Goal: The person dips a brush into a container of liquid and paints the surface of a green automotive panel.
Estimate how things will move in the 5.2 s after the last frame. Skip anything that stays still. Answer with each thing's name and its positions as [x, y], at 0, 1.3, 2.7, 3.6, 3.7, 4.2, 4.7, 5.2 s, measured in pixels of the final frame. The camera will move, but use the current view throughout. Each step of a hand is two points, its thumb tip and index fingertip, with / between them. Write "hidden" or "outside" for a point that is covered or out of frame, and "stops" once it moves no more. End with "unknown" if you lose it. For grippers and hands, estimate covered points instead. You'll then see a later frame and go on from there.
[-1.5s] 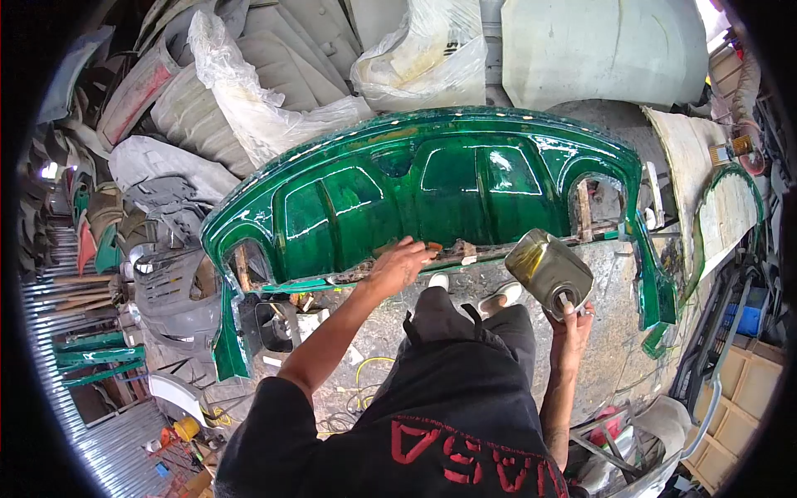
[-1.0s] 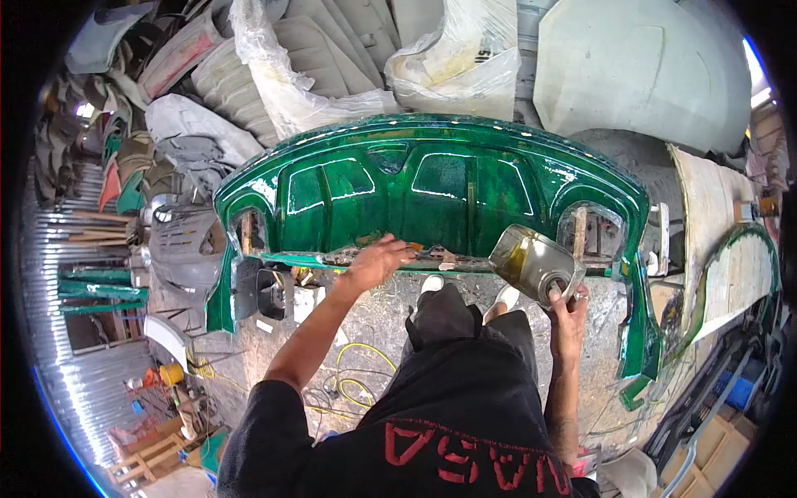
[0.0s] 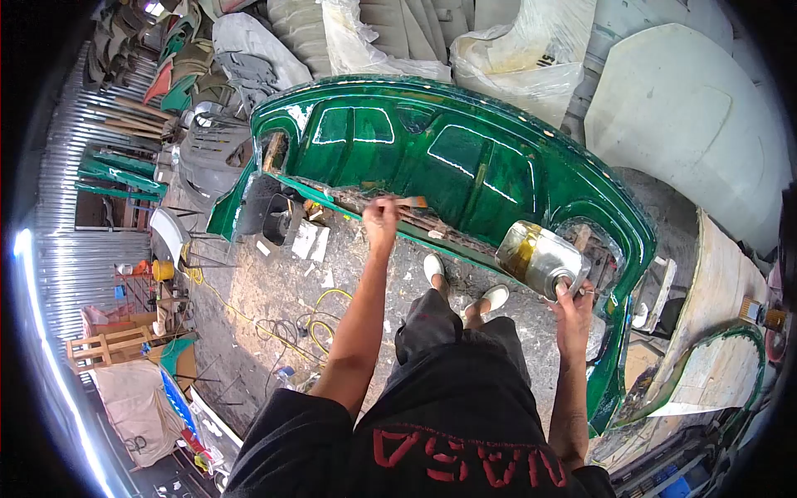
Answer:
small wooden-handled paintbrush: [405, 202] [472, 143] [466, 149] [467, 187] [468, 192] [488, 150] [475, 194] [491, 198]
cut-open metal can of yellow liquid: [543, 260] [561, 249] [561, 204] [580, 233] [581, 237] [580, 261] [573, 253] [528, 215]
left hand: [390, 199]/[395, 197] [460, 145]/[467, 142] [458, 149]/[458, 146] [461, 204]/[472, 195] [462, 198]/[471, 193] [487, 154]/[489, 149] [473, 195]/[480, 190] [490, 197]/[493, 193]
right hand: [563, 289]/[574, 277] [580, 281]/[596, 265] [583, 229]/[592, 224] [594, 261]/[604, 252] [592, 268]/[602, 257] [588, 292]/[601, 282] [581, 282]/[597, 273] [524, 238]/[554, 229]

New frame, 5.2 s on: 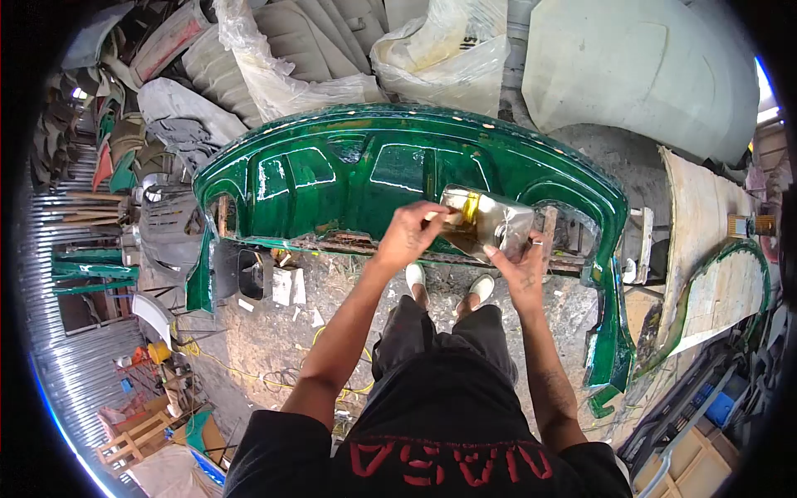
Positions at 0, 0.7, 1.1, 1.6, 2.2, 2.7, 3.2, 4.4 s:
small wooden-handled paintbrush: [445, 218] [419, 207] [416, 216] [419, 246] [416, 183] [423, 189] [422, 177] [422, 200]
cut-open metal can of yellow liquid: [487, 224] [467, 209] [462, 215] [514, 236] [550, 247] [546, 239] [535, 241] [535, 236]
left hand: [443, 218]/[445, 211] [404, 211]/[405, 207] [398, 221]/[402, 214] [411, 258]/[420, 245] [407, 193]/[413, 185] [413, 185]/[416, 183] [416, 196]/[419, 184] [416, 210]/[419, 207]
right hand: [488, 251]/[518, 229] [467, 231]/[496, 220] [460, 236]/[496, 227] [530, 264]/[549, 253] [573, 280]/[583, 265] [575, 271]/[586, 250] [563, 274]/[577, 254] [567, 269]/[580, 244]

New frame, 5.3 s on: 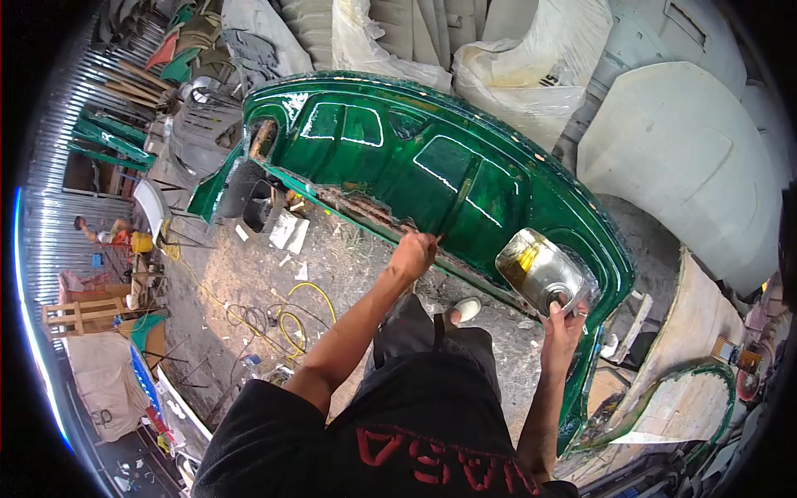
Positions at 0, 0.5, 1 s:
small wooden-handled paintbrush: [437, 239] [442, 227] [425, 217]
cut-open metal can of yellow liquid: [543, 273] [525, 260] [520, 260]
left hand: [431, 243]/[431, 247] [440, 240]/[438, 242] [415, 226]/[420, 218]
right hand: [556, 308]/[572, 295] [549, 289]/[560, 276] [528, 288]/[551, 277]

